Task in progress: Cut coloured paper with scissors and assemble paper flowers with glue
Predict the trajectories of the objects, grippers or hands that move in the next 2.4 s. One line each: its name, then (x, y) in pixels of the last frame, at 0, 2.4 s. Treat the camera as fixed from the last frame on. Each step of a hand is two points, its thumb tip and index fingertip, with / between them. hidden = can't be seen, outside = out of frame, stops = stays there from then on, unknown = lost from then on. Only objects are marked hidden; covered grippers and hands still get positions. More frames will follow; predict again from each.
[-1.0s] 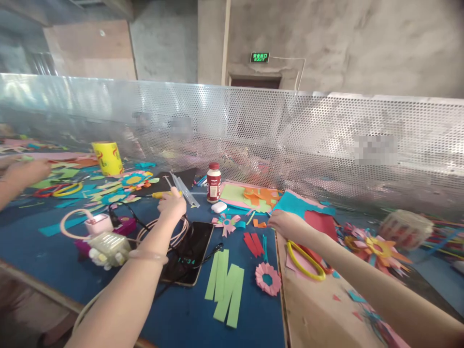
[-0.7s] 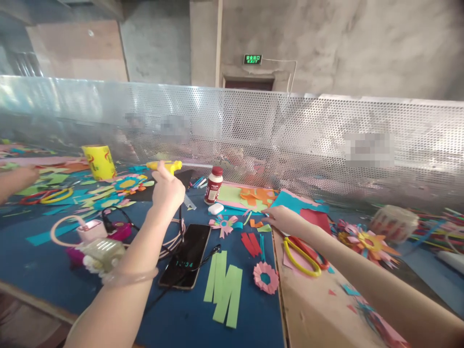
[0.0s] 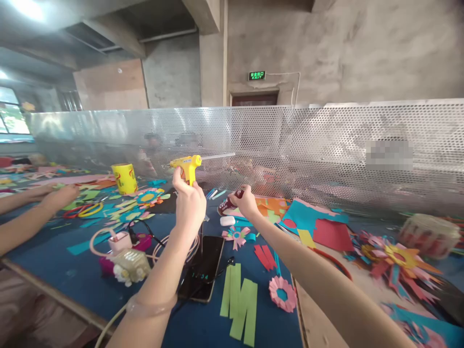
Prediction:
yellow hot glue gun: (188, 165) (347, 257)
light green paper strip: (241, 308) (244, 288)
left hand: (195, 186)/(181, 167) (265, 299)/(258, 280)
right hand: (231, 193)/(236, 186) (332, 267)/(320, 278)

